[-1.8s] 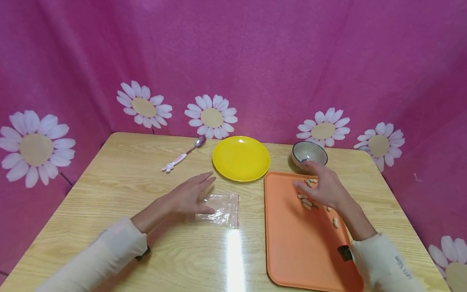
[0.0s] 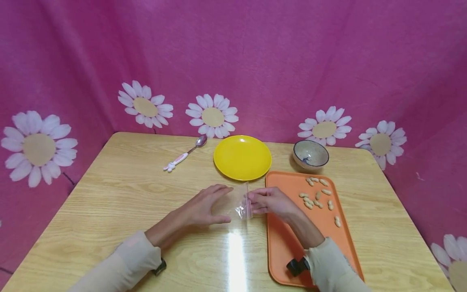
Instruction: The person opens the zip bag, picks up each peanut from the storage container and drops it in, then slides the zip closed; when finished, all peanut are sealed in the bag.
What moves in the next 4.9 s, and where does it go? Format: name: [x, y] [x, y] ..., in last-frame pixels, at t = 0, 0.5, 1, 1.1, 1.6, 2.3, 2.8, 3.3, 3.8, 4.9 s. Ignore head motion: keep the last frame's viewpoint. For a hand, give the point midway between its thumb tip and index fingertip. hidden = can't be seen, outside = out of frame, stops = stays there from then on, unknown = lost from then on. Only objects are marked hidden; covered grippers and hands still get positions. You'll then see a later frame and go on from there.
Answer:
clear zip bag: [228, 203] [228, 203] [229, 204] [228, 205] [230, 207] [231, 208] [232, 207] [231, 212] stops
left hand: [235, 201] [236, 201] [241, 192] [243, 193] [252, 194] [246, 192] [248, 190] [244, 197] [251, 204] [252, 198]
right hand: [249, 193] [250, 195] [252, 196] [252, 197] [252, 196] [254, 193] [252, 194] [254, 199] [257, 200] [268, 196]

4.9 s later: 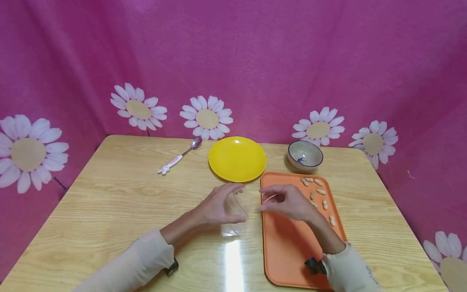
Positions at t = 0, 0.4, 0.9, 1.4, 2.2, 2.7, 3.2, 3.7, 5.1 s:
peanut in shell: hidden hidden [297, 195] [294, 191] [254, 191] hidden hidden hidden hidden
right hand: [263, 198] [291, 185] [296, 191] [293, 189] [257, 188] [249, 196] [274, 184] [302, 176] [297, 179]

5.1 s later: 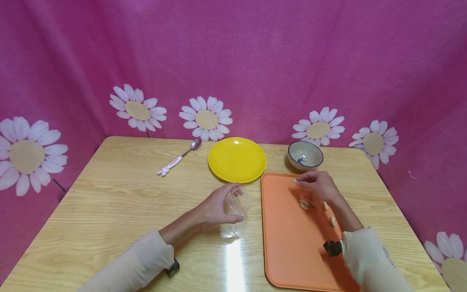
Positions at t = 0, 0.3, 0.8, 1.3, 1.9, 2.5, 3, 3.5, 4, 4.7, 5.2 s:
peanut in shell: [296, 181] [279, 180] [247, 194] hidden hidden hidden hidden hidden hidden hidden hidden
peanut in shell: [319, 183] [319, 183] [319, 183] [319, 183] [319, 183] [319, 183] [318, 182] [316, 180] [294, 183] [253, 195] hidden
right hand: [297, 180] [281, 180] [252, 191] [247, 196] [285, 184] [314, 176] [316, 180] [314, 179] [294, 182] [256, 195] [262, 193]

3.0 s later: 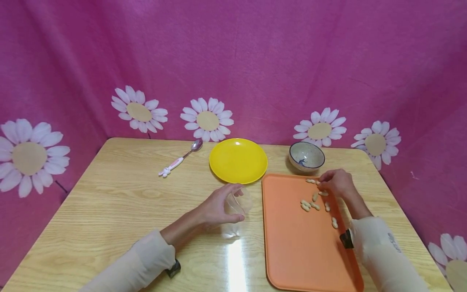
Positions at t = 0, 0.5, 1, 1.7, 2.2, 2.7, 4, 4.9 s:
peanut in shell: [320, 183] [318, 181] [295, 184] [254, 196] hidden hidden hidden hidden
peanut in shell: [311, 181] [311, 181] [311, 181] [311, 181] [311, 181] hidden [311, 182] [269, 188]
right hand: [318, 181] [316, 180] [295, 183] [257, 196] [263, 194] [288, 183] [311, 181] [270, 187]

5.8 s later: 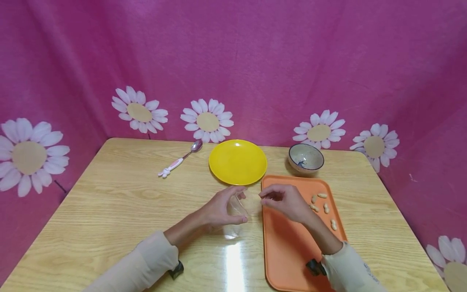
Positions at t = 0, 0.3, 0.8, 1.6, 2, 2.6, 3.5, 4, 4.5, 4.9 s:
peanut in shell: [305, 205] [305, 205] [305, 205] [303, 203] [301, 195] [271, 194] hidden hidden hidden hidden
right hand: [262, 197] [279, 193] [299, 195] [303, 200] [298, 192] [271, 194] [273, 197] [294, 197] [301, 203] [301, 205]

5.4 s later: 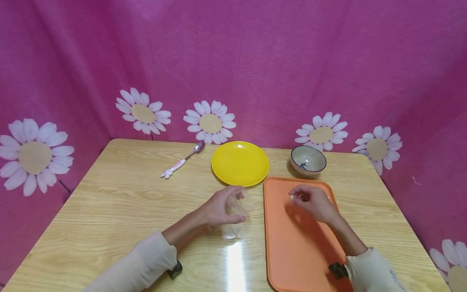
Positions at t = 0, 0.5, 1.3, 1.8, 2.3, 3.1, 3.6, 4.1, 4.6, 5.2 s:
peanut in shell: [293, 196] [265, 194] hidden hidden hidden hidden hidden hidden hidden hidden
peanut in shell: hidden [316, 201] [316, 201] [316, 201] [316, 201] [315, 200] [299, 194] [266, 191] hidden hidden
right hand: [292, 196] [266, 192] [259, 196] [288, 193] [313, 193] [313, 197] [300, 190] [270, 192] [256, 196] [286, 192]

